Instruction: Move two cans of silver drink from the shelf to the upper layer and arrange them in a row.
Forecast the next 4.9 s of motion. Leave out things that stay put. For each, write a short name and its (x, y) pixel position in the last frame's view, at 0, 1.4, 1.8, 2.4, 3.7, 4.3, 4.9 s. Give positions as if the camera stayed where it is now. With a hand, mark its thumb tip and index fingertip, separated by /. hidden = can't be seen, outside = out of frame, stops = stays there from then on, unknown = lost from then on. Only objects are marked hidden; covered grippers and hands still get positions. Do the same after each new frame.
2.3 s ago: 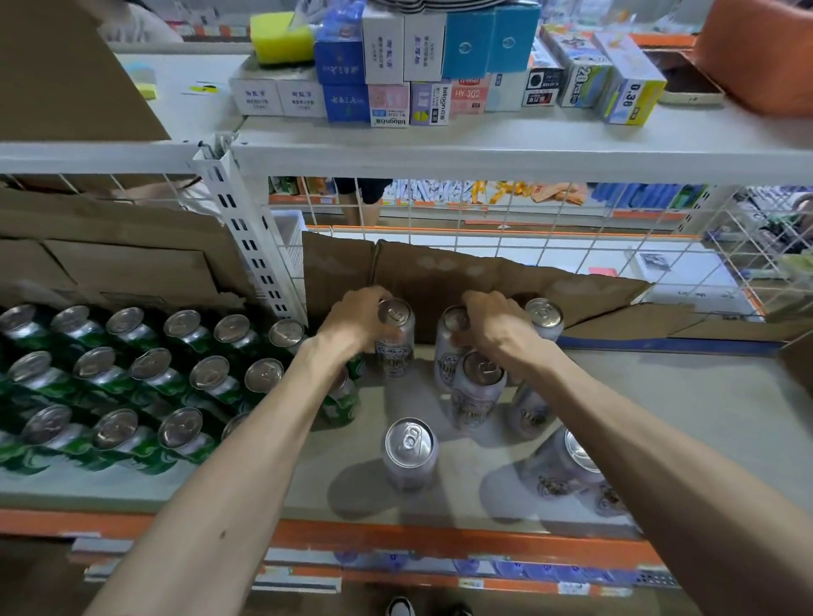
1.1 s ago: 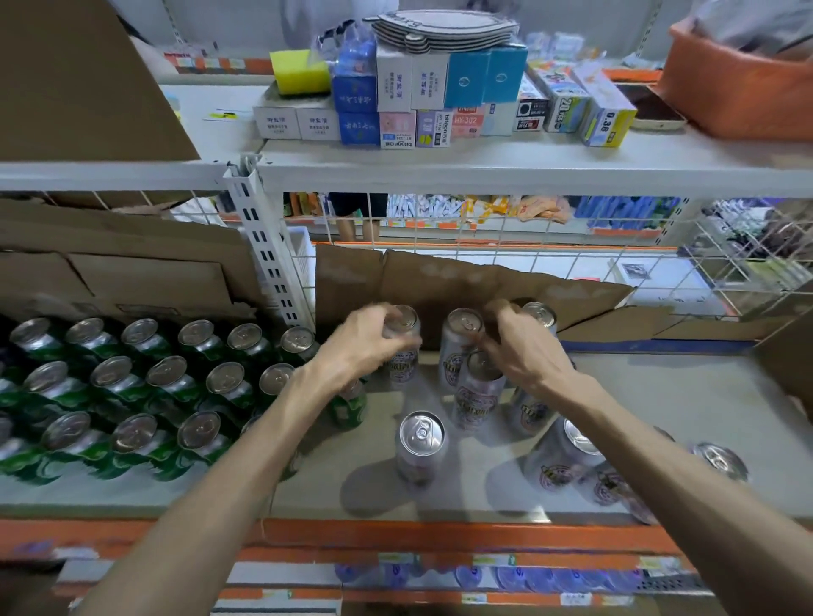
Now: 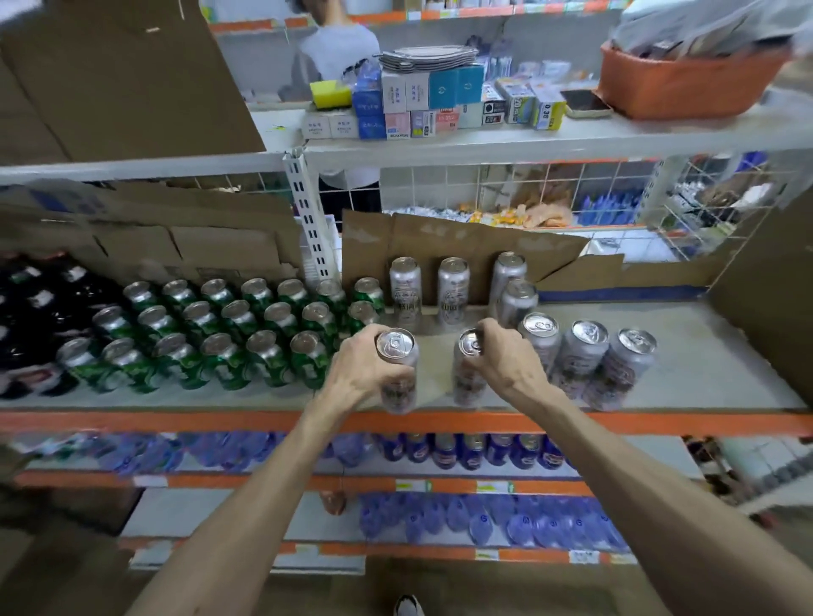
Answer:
silver drink can: (398, 370) (404, 310) (406, 313) (405, 313) (407, 302) stops
silver drink can: (469, 368) (448, 314) (450, 314) (450, 313) (453, 301) stops
silver drink can: (507, 276) (507, 276) (507, 276) (507, 276) (509, 273) (512, 272) (487, 189)
silver drink can: (517, 302) (517, 302) (517, 302) (517, 302) (521, 298) (529, 289) (545, 206)
left hand: (419, 370)/(401, 338) (417, 304)/(410, 285) (413, 307)/(409, 285) (413, 310)/(408, 287) (512, 267)/(501, 244) (541, 268)/(524, 256) (507, 161)/(489, 139)
right hand: (465, 356)/(483, 339) (442, 306)/(455, 285) (452, 302)/(453, 283) (456, 301)/(453, 279) (519, 297)/(531, 281) (521, 291)/(517, 275) (530, 198)/(546, 187)

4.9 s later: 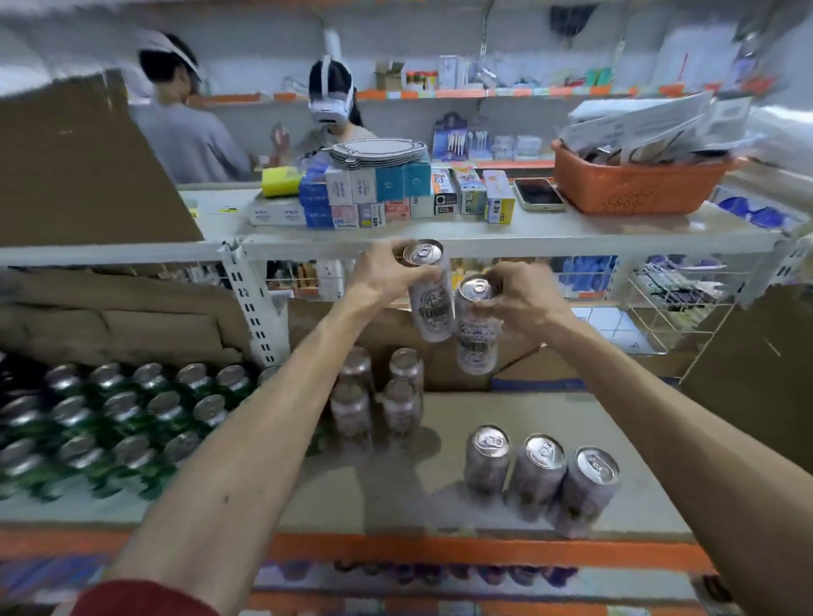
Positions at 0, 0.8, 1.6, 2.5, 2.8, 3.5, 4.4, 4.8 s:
silver drink can: (429, 291) (287, 467) (331, 463) (325, 465) (330, 464) (327, 464) (339, 457) (339, 457)
silver drink can: (478, 325) (353, 467) (387, 464) (387, 465) (387, 465) (386, 464) (398, 453) (398, 453)
left hand: (440, 273)/(424, 246) (296, 448)/(297, 418) (337, 460)/(336, 421) (329, 463)/(334, 422) (331, 463)/(342, 422) (326, 478)/(337, 423) (512, 465)/(504, 410) (494, 475)/(487, 431)
right hand: (467, 310)/(485, 298) (346, 445)/(371, 437) (378, 460)/(403, 435) (381, 466)/(399, 428) (381, 464)/(399, 427) (379, 465)/(400, 427) (554, 458)/(567, 417) (536, 480)/(547, 448)

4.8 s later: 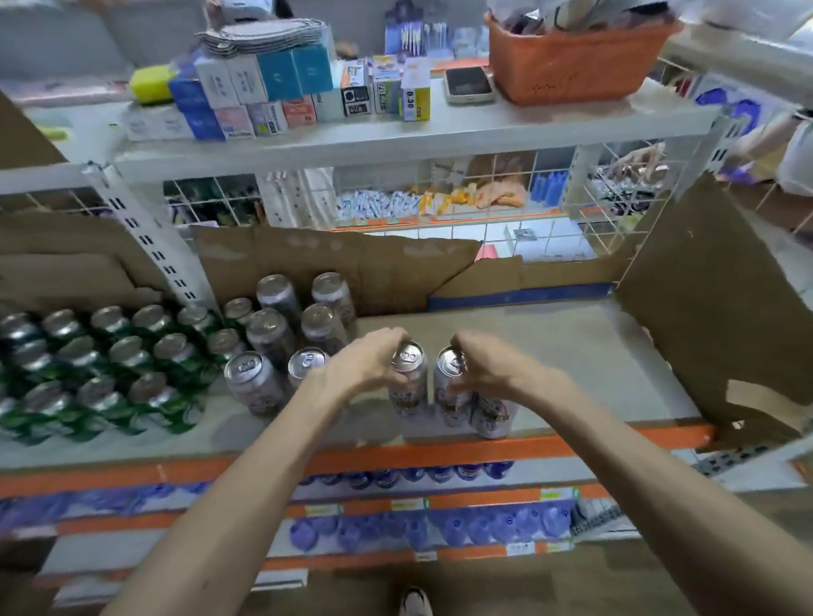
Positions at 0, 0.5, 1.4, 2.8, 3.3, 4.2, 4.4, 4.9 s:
silver drink can: (408, 377) (389, 306) (390, 295) (382, 282) stops
silver drink can: (452, 385) (443, 311) (449, 300) (385, 333) (377, 338) (377, 335) (378, 335) (378, 324)
left hand: (409, 388)/(407, 348) (394, 307)/(395, 276) (389, 293)/(391, 268) (289, 332)/(271, 300) (290, 327)/(259, 288) (305, 317)/(277, 287) (311, 317)/(285, 290) (327, 311)/(301, 280)
right hand: (447, 389)/(461, 358) (439, 306)/(458, 290) (445, 297)/(456, 284) (378, 324)/(399, 311) (369, 335)/(389, 322) (370, 331)/(378, 309) (372, 334)/(380, 308) (412, 327)/(440, 317)

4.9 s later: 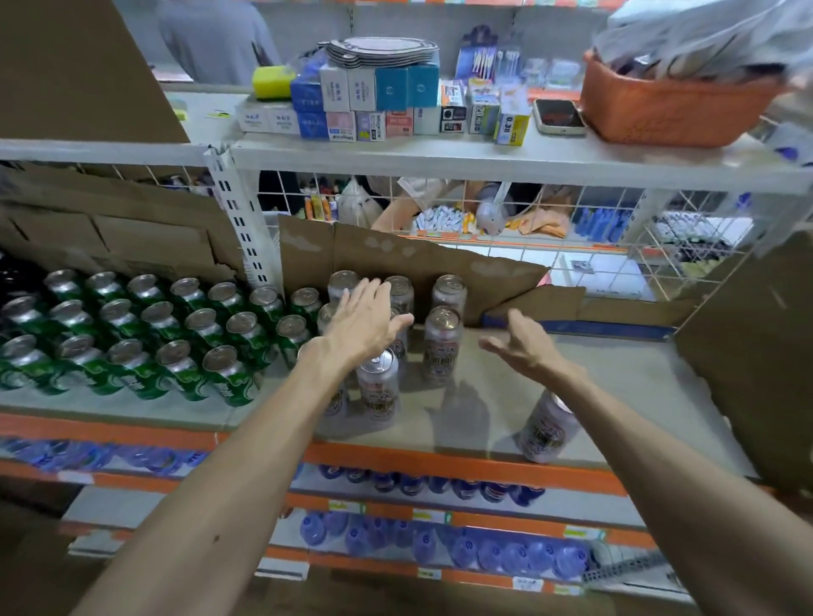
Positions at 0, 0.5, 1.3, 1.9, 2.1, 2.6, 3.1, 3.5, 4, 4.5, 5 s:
silver drink can: (547, 425) (550, 423) (500, 388) (441, 377) (442, 379) (440, 381) (440, 383) stops
left hand: (408, 312)/(383, 279) (425, 339)/(402, 304) (388, 341)/(362, 310) (360, 313)/(343, 287) (373, 320)/(357, 290) (373, 312)/(358, 281) (368, 311)/(352, 284) (365, 314)/(348, 286) (359, 319)/(342, 292) (361, 315)/(344, 298) (367, 317)/(349, 291)
right hand: (480, 340)/(509, 335) (535, 410)/(563, 399) (492, 386)/(515, 373) (424, 374)/(435, 354) (426, 376)/(433, 346) (426, 373)/(436, 356) (425, 376)/(435, 351) (425, 374)/(435, 347) (431, 380)/(439, 350) (432, 379)/(440, 365) (430, 383)/(440, 360)

